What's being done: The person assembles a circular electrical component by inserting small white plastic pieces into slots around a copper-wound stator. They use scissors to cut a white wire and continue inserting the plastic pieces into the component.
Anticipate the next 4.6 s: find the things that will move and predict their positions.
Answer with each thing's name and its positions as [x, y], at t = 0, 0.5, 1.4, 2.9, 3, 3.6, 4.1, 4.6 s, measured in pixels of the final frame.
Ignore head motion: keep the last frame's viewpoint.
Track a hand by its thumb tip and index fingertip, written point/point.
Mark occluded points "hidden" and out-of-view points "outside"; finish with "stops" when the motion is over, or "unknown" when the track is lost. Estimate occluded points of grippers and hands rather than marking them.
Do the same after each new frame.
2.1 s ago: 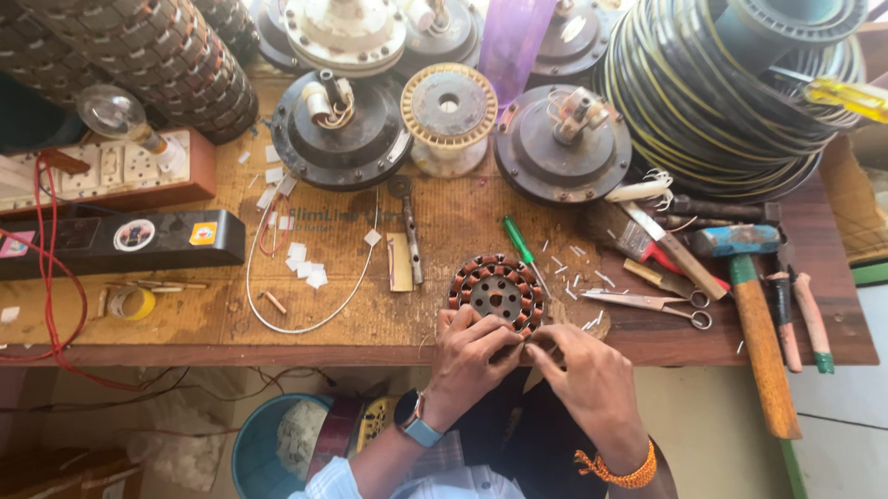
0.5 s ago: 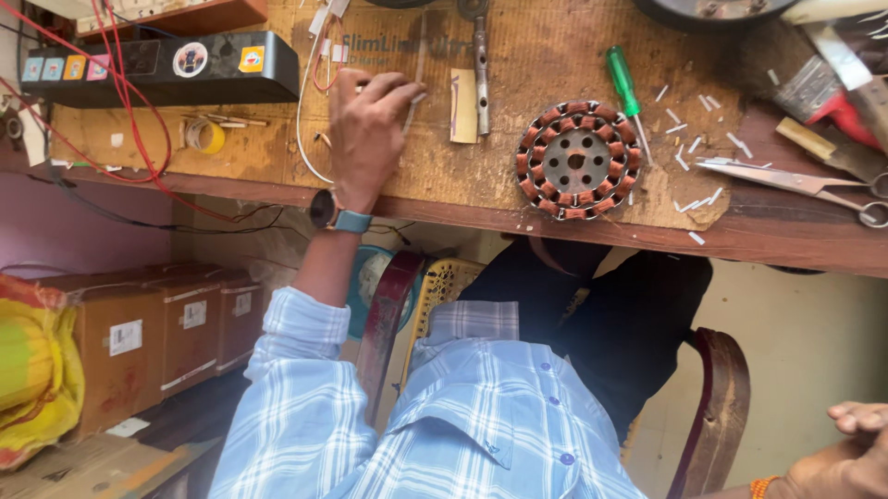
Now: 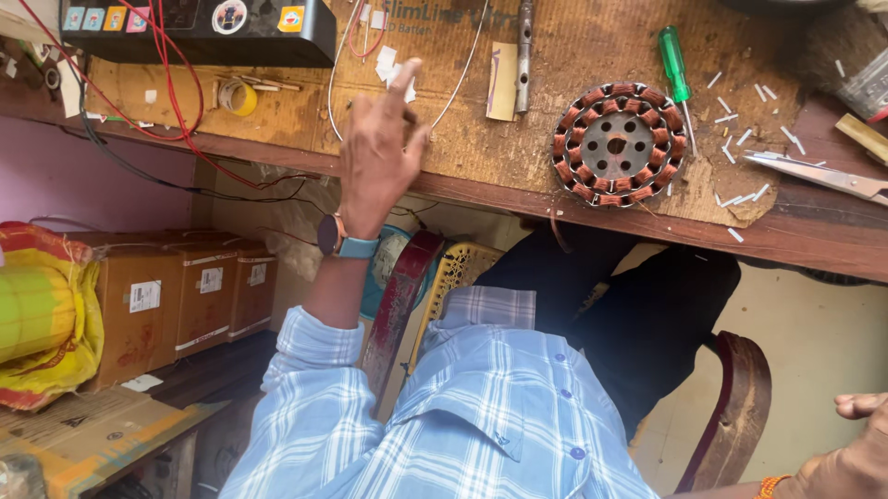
long white wire sleeve: [395, 144] [456, 191] [599, 304] [629, 353] [634, 352] [642, 362] [645, 382] [649, 326]
left hand: [421, 122]/[408, 48] [356, 76]/[274, 29] [515, 223]/[514, 209] [680, 302]/[707, 279] [686, 303]/[715, 291] [689, 289]/[730, 255] [688, 313]/[726, 247] [612, 319]/[643, 312]
right hand: outside/[858, 401] [873, 395]/[844, 400] [759, 300]/[702, 295] [685, 311]/[662, 293] [674, 313]/[653, 299] [649, 333]/[628, 325] [682, 323]/[661, 309] [644, 331]/[656, 325]

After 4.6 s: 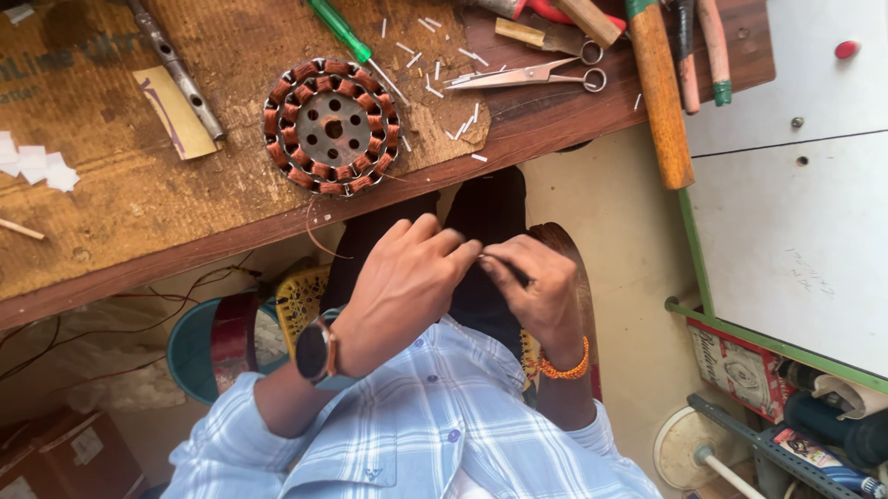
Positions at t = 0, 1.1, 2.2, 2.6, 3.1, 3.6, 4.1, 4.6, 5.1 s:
long white wire sleeve: [483, 258] [439, 71] [590, 30] [526, 6] [479, 14] [446, 73] [473, 64] [495, 97] [488, 118]
steel scissors: [534, 75] [720, 178] [478, 160] [491, 184] [712, 146] outside outside outside outside
left hand: [452, 272]/[471, 250] [406, 181]/[429, 159] [436, 115]/[436, 106] [445, 153]/[475, 116] [422, 109]/[439, 100] [427, 70]/[449, 53] [451, 50]/[474, 31] [474, 44]/[495, 11] [495, 55]/[505, 12]
right hand: [483, 263]/[488, 253] [680, 176]/[702, 143] [496, 250]/[460, 204] [549, 267]/[490, 242] [604, 269]/[572, 230] [457, 77]/[451, 14] [465, 63]/[496, 5] [471, 52]/outside [500, 68]/outside

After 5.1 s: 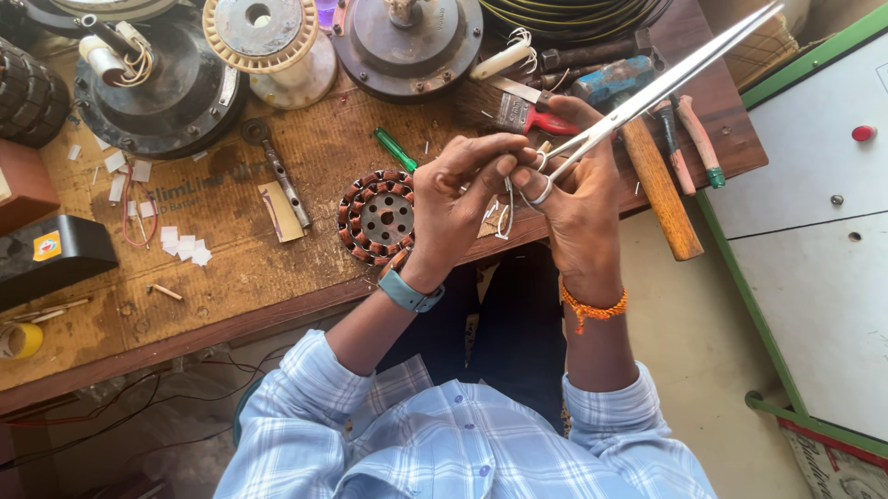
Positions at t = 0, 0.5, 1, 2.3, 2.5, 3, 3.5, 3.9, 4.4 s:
long white wire sleeve: [508, 205] [515, 206] [499, 214] [510, 170] [515, 114] [557, 101] [552, 106] [594, 159] [594, 159]
steel scissors: [622, 116] [632, 121] [623, 148] [621, 181] [731, 171] [485, 170] [490, 158] [493, 159] [526, 167]
bunch of short white sleeve pieces: hidden hidden hidden hidden hidden hidden hidden [467, 127] [321, 197]
left hand: [511, 159]/[516, 131] [508, 159]/[510, 125] [503, 150]/[509, 115] [494, 148]/[485, 139] [438, 56]/[431, 55] [459, 114]/[459, 117] [471, 129]/[471, 132] [461, 125]/[462, 130] [318, 192]/[326, 192]
right hand: [513, 168]/[558, 105] [516, 165]/[556, 127] [513, 168]/[547, 131] [525, 156]/[556, 140] [582, 184]/[611, 134] [495, 252]/[472, 211] [493, 232]/[478, 201] [503, 238]/[496, 221] [561, 202]/[563, 178]

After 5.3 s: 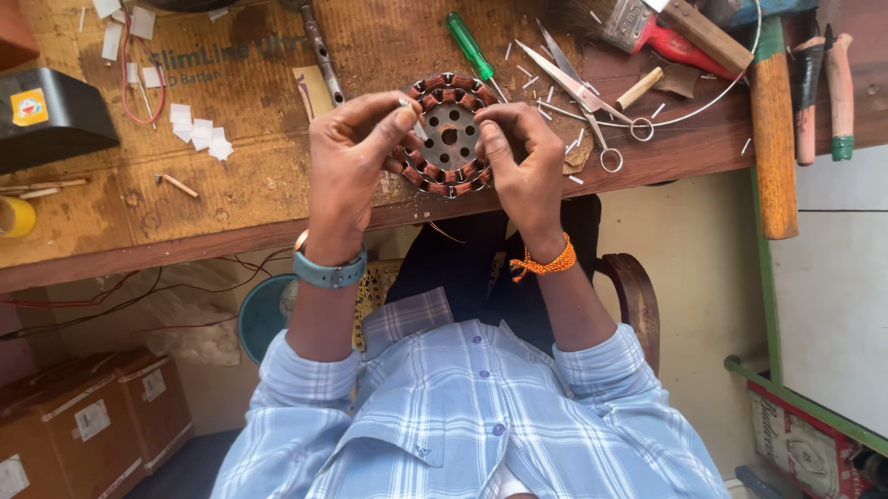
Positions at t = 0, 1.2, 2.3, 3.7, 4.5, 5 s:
bunch of short white sleeve pieces: [413, 118] [428, 127] [425, 124] [438, 135] [444, 140] [456, 151]
left hand: [410, 113]/[415, 105] [419, 115]/[424, 115] [417, 113]/[423, 113] [431, 133]/[430, 126] [441, 139]/[437, 133] [459, 151]/[452, 140]
right hand: [483, 125]/[479, 121] [462, 155]/[463, 143] [459, 155]/[460, 143] [461, 149]/[465, 137] [470, 164]/[475, 148] [471, 163]/[473, 143]

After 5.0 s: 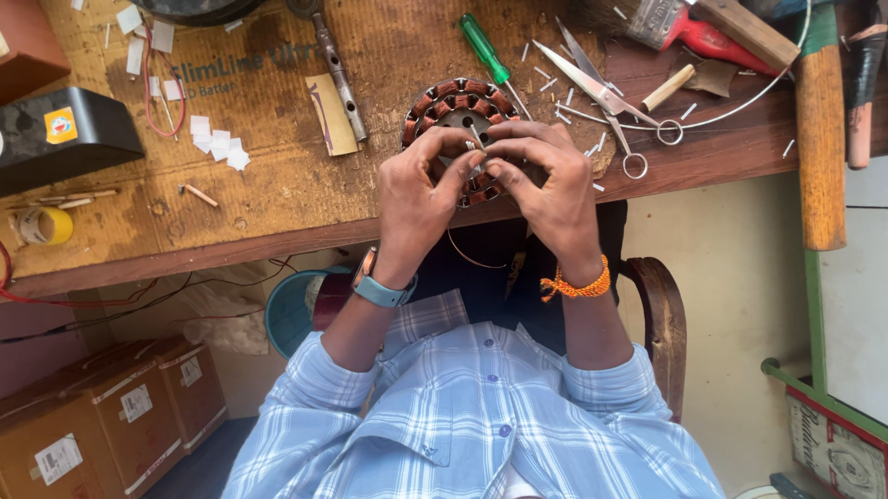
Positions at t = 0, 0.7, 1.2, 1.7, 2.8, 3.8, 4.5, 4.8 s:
bunch of short white sleeve pieces: [473, 152] [462, 140] [511, 134] [532, 133] [364, 189] [447, 178] [450, 176] [444, 171]
left hand: [477, 153]/[469, 142] [453, 139]/[457, 126] [507, 142]/[503, 121] [526, 142]/[526, 118] [366, 185]/[367, 176] [447, 178]/[446, 168] [455, 188]/[444, 164] [444, 175]/[435, 164]
right hand: [489, 166]/[491, 144] [484, 164]/[487, 153] [500, 149]/[509, 129] [510, 159]/[527, 143] [580, 201]/[572, 187] [494, 174]/[494, 169] [463, 180]/[462, 167] [456, 179]/[455, 164]

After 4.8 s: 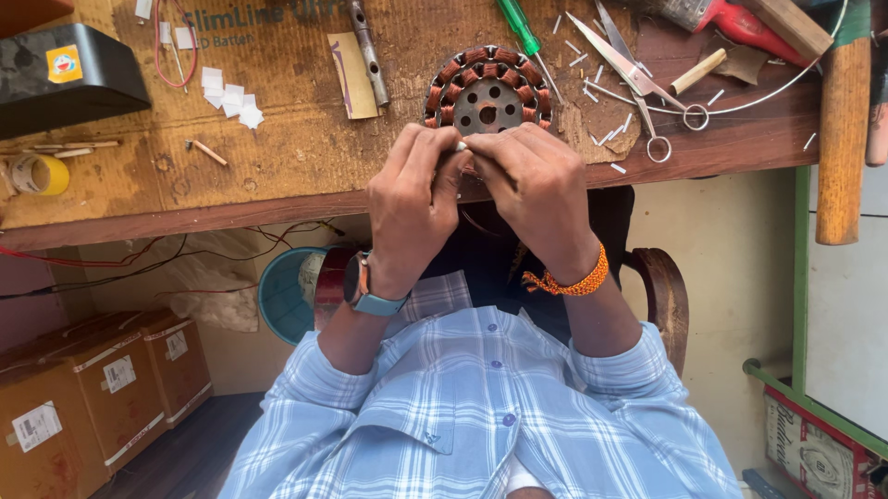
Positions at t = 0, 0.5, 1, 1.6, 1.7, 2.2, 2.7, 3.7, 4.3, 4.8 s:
bunch of short white sleeve pieces: [461, 146] [447, 135] [422, 127] [448, 132] [449, 133] [456, 140] [467, 148] [479, 167] [483, 170] [491, 163]
left hand: [460, 150]/[452, 138] [447, 131]/[449, 130] [415, 119]/[419, 119] [441, 123]/[444, 133] [443, 123]/[446, 135] [450, 131]/[451, 135] [458, 141]/[460, 144] [477, 168]/[478, 157] [488, 176]/[489, 162] [495, 162]/[497, 147]
right hand: [471, 156]/[471, 139] [479, 151]/[482, 148] [471, 154]/[480, 155] [481, 156]/[493, 157] [482, 156]/[493, 157] [479, 153]/[488, 145] [485, 163]/[496, 150] [494, 177]/[502, 164] [498, 181]/[504, 169] [506, 179]/[515, 164]

